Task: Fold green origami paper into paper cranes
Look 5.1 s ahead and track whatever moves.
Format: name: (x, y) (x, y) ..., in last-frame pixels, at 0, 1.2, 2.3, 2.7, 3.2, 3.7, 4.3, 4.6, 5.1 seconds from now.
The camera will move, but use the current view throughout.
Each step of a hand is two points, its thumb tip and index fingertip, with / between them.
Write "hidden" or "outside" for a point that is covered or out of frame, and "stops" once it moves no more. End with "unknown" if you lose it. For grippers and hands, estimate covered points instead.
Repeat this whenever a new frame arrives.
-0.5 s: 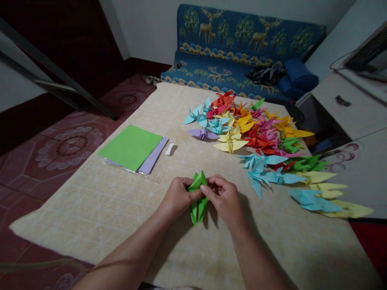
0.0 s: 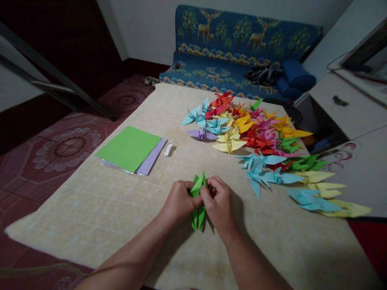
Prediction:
partly folded green origami paper: (198, 201) (203, 206) (189, 179) (190, 180) (192, 182) (191, 180) (197, 184) (199, 187) (201, 194)
left hand: (209, 196)/(198, 202) (215, 204)/(206, 210) (193, 173)/(192, 175) (196, 175)/(195, 175) (199, 177)/(197, 176) (198, 176)/(195, 175) (205, 187)/(204, 187) (208, 189)/(194, 168) (206, 186)/(202, 198)
right hand: (205, 188)/(204, 192) (218, 177)/(216, 188) (205, 182)/(200, 188) (200, 182)/(204, 184) (198, 184)/(202, 181) (198, 184)/(201, 184) (203, 184)/(204, 176) (205, 185)/(207, 187) (206, 183)/(207, 185)

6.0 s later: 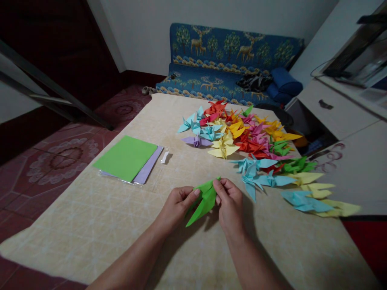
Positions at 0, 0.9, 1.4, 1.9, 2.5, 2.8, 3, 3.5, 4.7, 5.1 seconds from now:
partly folded green origami paper: (204, 201) (203, 214) (203, 223) (192, 193) (194, 193) (195, 198) (195, 198) (196, 200) (202, 192) (204, 190)
left hand: (203, 191)/(204, 204) (207, 200)/(200, 189) (209, 208)/(206, 212) (191, 181)/(190, 183) (191, 181)/(188, 183) (198, 187)/(191, 190) (199, 189)/(194, 190) (198, 188)/(194, 188) (192, 194)/(189, 200) (188, 196)/(186, 200)
right hand: (215, 180)/(216, 189) (205, 187)/(210, 193) (199, 193)/(202, 198) (197, 189)/(201, 193) (201, 187)/(203, 194) (198, 191)/(200, 190) (199, 191)/(200, 191) (201, 189)/(200, 192) (206, 191)/(203, 172) (165, 221)/(186, 175)

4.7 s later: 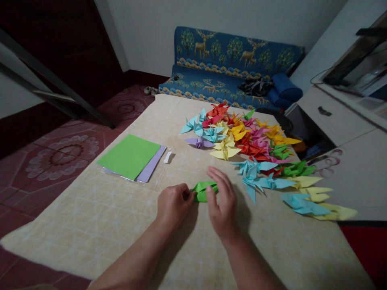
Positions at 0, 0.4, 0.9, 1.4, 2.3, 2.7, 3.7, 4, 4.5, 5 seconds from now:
partly folded green origami paper: (204, 192) (206, 190) (210, 187) (209, 191) (209, 189) (210, 189) (210, 190) (210, 190) (210, 189) (207, 189)
left hand: (194, 193)/(190, 199) (190, 195)/(188, 200) (193, 192)/(196, 190) (202, 199)/(210, 193) (204, 204)/(211, 191) (201, 199)/(209, 189) (202, 199)/(209, 189) (202, 200)/(209, 189) (202, 199)/(209, 190) (199, 192)/(196, 192)
right hand: (208, 190)/(206, 172) (169, 219)/(189, 175) (201, 188)/(203, 166) (216, 205)/(214, 187) (206, 213)/(220, 186) (222, 193)/(215, 186) (218, 185)/(217, 180) (220, 184)/(218, 181) (227, 181)/(223, 179) (174, 217)/(195, 175)

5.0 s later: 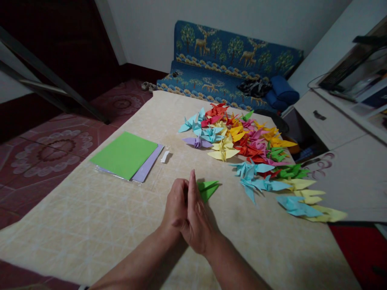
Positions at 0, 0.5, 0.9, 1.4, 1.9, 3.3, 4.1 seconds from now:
partly folded green origami paper: (204, 191) (200, 192) (195, 194) (200, 192) (199, 193) (190, 201) (188, 201)
left hand: (196, 193)/(193, 193) (181, 210)/(195, 199) (174, 222)/(185, 207) (170, 223)/(185, 208) (171, 223)/(185, 208) (171, 210)/(178, 214) (183, 233)/(186, 201)
right hand: (170, 220)/(193, 176) (195, 201)/(205, 173) (184, 218)/(197, 179) (202, 208)/(216, 178) (197, 211)/(209, 182) (206, 218)/(201, 211) (174, 234)/(189, 192)

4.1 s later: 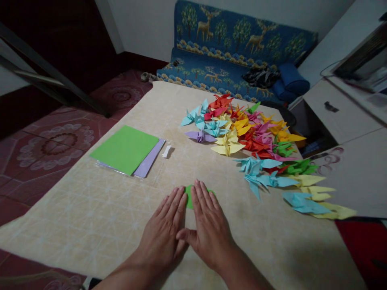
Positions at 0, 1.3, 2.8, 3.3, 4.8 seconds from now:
partly folded green origami paper: (191, 197) (193, 196) (194, 196) (193, 193) (197, 216)
left hand: (186, 228)/(189, 197) (187, 206)/(191, 205) (180, 201)/(187, 200) (176, 195)/(172, 181) (190, 232)/(197, 222)
right hand: (177, 230)/(192, 188) (200, 203)/(194, 205) (201, 196)/(202, 191) (198, 201)/(200, 205) (206, 227)/(199, 226)

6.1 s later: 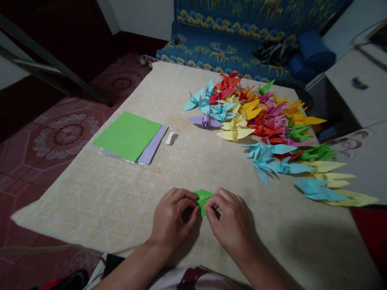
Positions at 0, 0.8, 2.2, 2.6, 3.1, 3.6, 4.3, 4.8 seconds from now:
left hand: (196, 207)/(198, 210) (192, 210)/(190, 194) (195, 215)/(202, 210) (196, 221)/(202, 218) (197, 217)/(201, 215) (194, 211)/(198, 212) (194, 205)/(197, 208) (185, 206)/(194, 207)
right hand: (210, 205)/(209, 210) (213, 208)/(217, 203) (216, 219)/(206, 211) (214, 219)/(208, 221) (207, 219)/(204, 213) (208, 214)/(205, 217) (210, 211)/(209, 215) (215, 209)/(214, 198)

